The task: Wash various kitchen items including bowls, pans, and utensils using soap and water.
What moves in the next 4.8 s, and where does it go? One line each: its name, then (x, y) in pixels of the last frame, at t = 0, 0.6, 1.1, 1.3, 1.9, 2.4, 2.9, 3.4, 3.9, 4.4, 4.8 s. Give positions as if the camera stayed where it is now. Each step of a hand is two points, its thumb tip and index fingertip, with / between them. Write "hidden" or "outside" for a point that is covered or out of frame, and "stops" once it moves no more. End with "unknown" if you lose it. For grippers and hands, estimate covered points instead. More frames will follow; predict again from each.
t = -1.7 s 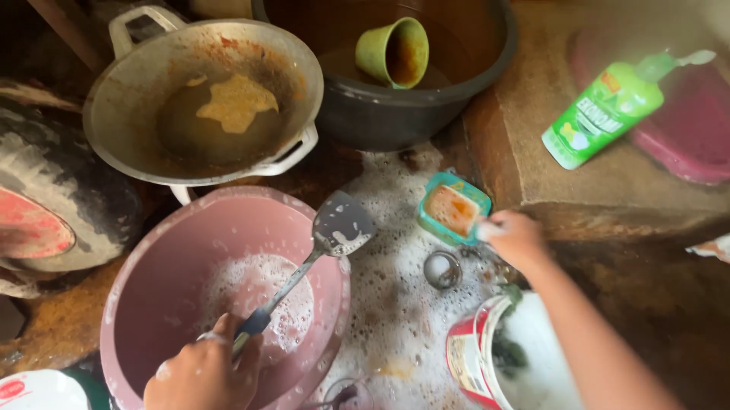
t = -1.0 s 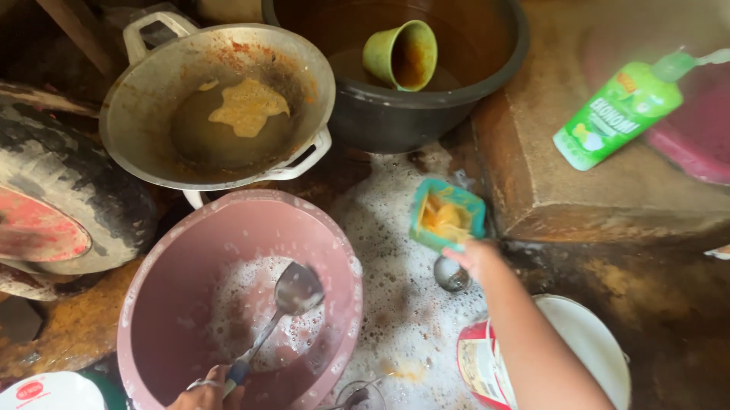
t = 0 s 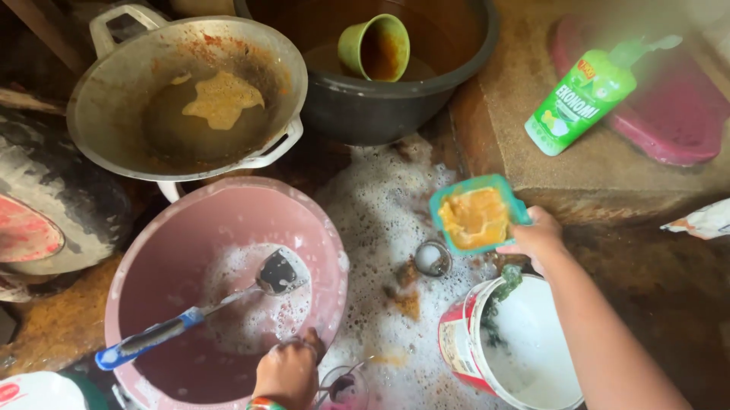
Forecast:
teal square plastic container: (477, 214) (486, 243) (483, 240) (479, 236) (443, 223) (454, 212) (472, 236) (471, 213) (457, 211) (459, 246) (421, 251)
green scouring pad: (494, 314) (494, 314) (494, 314) (494, 314) (494, 314) (494, 314) (494, 314) (494, 314) (494, 314) (494, 314) (475, 326)
left hand: (303, 358)/(308, 337) (303, 368)/(302, 348) (304, 368)/(304, 343) (305, 369)/(304, 346) (304, 373)/(304, 340) (302, 368)/(302, 339) (303, 366)/(304, 348) (303, 364)/(302, 344) (379, 334)/(358, 281) (439, 269)/(410, 238) (418, 273)/(380, 254)
right hand: (512, 232)/(511, 219) (517, 245)/(517, 229) (517, 252)/(516, 240) (508, 250)/(510, 237) (473, 234)/(473, 227) (478, 235)/(478, 224) (504, 232)/(503, 215) (494, 233)/(480, 223) (501, 232)/(508, 213) (518, 282)/(500, 272) (472, 339)/(474, 313)

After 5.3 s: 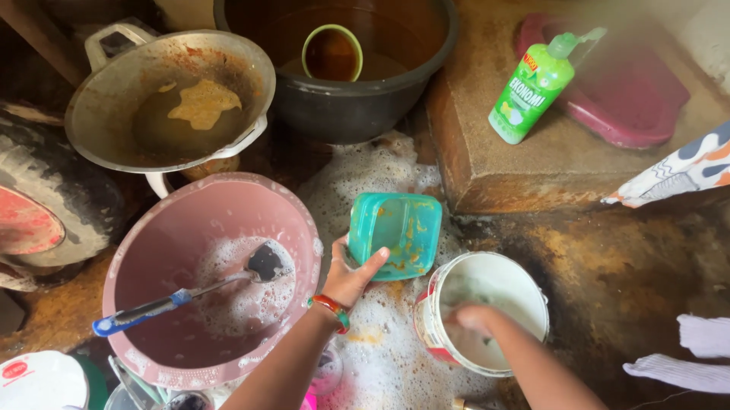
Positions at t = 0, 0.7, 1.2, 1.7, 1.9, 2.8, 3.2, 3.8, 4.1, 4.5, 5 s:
teal square plastic container: (395, 236) (381, 237) (390, 246) (392, 232) (388, 225) (393, 212) (379, 195) (372, 215) (384, 231) (403, 243) (391, 228)
green scouring pad: (464, 319) (482, 345) (468, 295) (424, 247) (404, 225) (399, 223) (389, 213) (438, 258) (461, 279) (377, 247) (365, 257)
left hand: (383, 252)/(356, 238) (365, 255)/(344, 238) (374, 266)/(352, 240) (391, 255)/(349, 219) (373, 234)/(342, 205) (367, 226)/(342, 186) (353, 228)/(326, 182) (336, 250)/(351, 191) (354, 250)/(341, 206) (365, 257)/(360, 218) (349, 251)/(346, 206)
right hand: (439, 319)/(447, 304) (480, 346)/(472, 326) (463, 286)/(464, 277) (358, 299)/(361, 255) (392, 275)/(377, 251) (376, 259)/(369, 252) (385, 248)/(378, 233) (451, 315)/(443, 287) (462, 297)/(451, 259) (376, 264)/(375, 239) (355, 312)/(364, 230)

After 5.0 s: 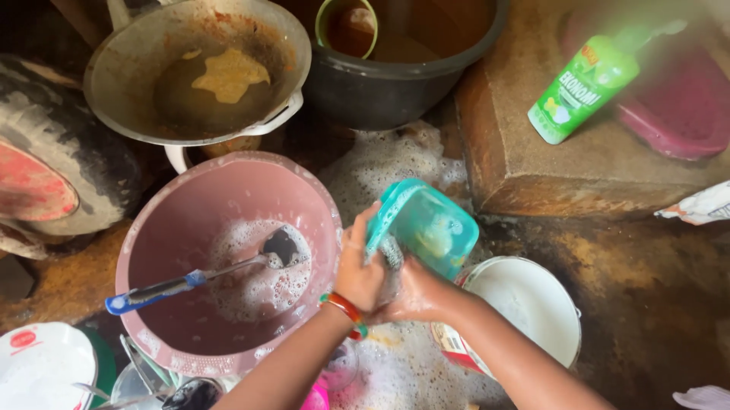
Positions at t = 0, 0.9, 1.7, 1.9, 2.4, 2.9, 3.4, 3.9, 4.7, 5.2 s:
teal square plastic container: (424, 230) (410, 240) (427, 208) (423, 216) (406, 235) (410, 245) (404, 222) (384, 216) (407, 246) (427, 255)
green scouring pad: (390, 257) (408, 244) (422, 290) (470, 296) (489, 322) (434, 214) (462, 207) (392, 214) (502, 296) (432, 273)
left hand: (376, 251)/(377, 203) (380, 238)/(386, 191) (368, 207)/(410, 221) (362, 196)/(389, 196) (390, 226)/(401, 228) (408, 269)/(403, 231) (356, 209)/(372, 218) (380, 238)/(375, 228) (399, 287)/(417, 273) (394, 311)/(407, 306)
right hand: (378, 316)/(391, 229) (413, 272)/(398, 256) (419, 240)/(420, 223) (458, 298)/(461, 284) (496, 317)/(492, 281) (435, 223)/(448, 198) (457, 203)/(449, 188) (396, 231)/(392, 195) (498, 313)/(495, 283) (434, 337)/(431, 266)

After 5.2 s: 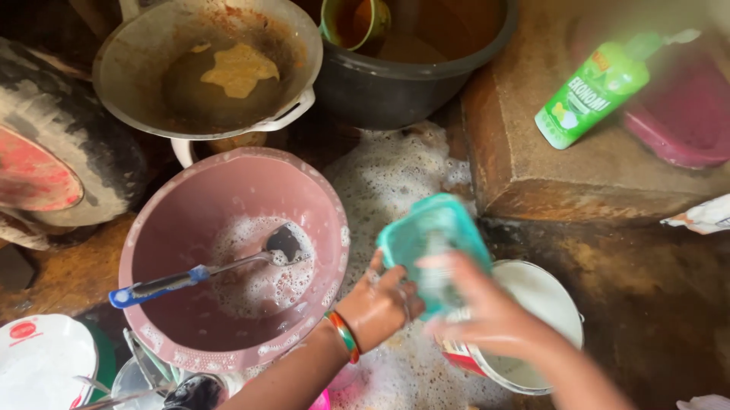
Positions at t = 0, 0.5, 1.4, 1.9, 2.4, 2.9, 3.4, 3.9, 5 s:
teal square plastic container: (435, 253) (425, 234) (414, 197) (420, 222) (405, 226) (423, 227) (420, 220) (265, 212) (257, 280)
green scouring pad: (439, 271) (430, 242) (411, 214) (404, 240) (398, 245) (411, 252) (464, 291) (509, 324) (490, 309)
left hand: (400, 308)/(413, 303) (390, 276)/(359, 235) (395, 210)/(353, 162) (382, 218)/(372, 187) (380, 221)/(375, 181) (404, 218)/(377, 180) (410, 243)/(394, 174) (251, 218)/(209, 189) (343, 269)/(347, 243)
right hand: (440, 335)/(437, 264) (393, 310)/(397, 270) (382, 257)/(382, 232) (379, 280)/(377, 244) (392, 279)/(384, 256) (367, 299)/(384, 241) (384, 252)/(386, 235) (498, 300)/(495, 294) (499, 300)/(483, 284)

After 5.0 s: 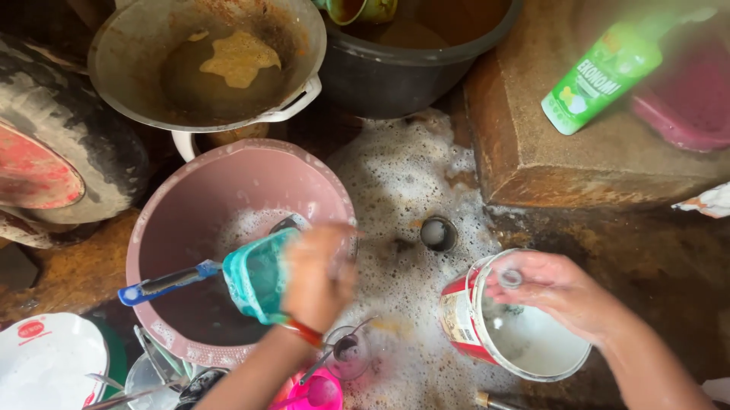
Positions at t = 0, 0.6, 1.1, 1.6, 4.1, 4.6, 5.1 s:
two-handled metal wok: (206, 57) (206, 57) (206, 57) (206, 57) (377, 55) (397, 39) outside
green scouring pad: (502, 305) (502, 305) (500, 299) (499, 295) hidden hidden (600, 233)
left hand: (351, 264)/(354, 238) (428, 282)/(427, 277) (414, 296)/(415, 293) (403, 299)/(407, 295) (316, 168)/(307, 141) (326, 176)/(292, 107) (362, 164)/(345, 64)
right hand: (508, 290)/(491, 274) (507, 292)/(501, 304) (498, 313)/(496, 312) (497, 308)/(497, 310) unknown

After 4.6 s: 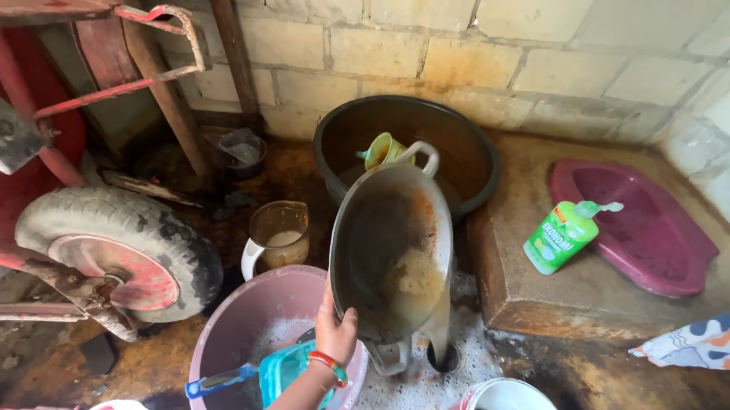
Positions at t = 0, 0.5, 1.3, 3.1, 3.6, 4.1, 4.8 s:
two-handled metal wok: (391, 253) (433, 250) (426, 250) (386, 232) (408, 249) (409, 250) (396, 265)
green scouring pad: hidden (493, 375) (406, 284) hidden hidden hidden (476, 371)
left hand: (352, 311)/(334, 268) (373, 308)/(365, 256) (371, 297)/(359, 244) (343, 280)/(321, 248) (355, 284)/(340, 251) (358, 284)/(346, 249) (350, 305)/(331, 266)

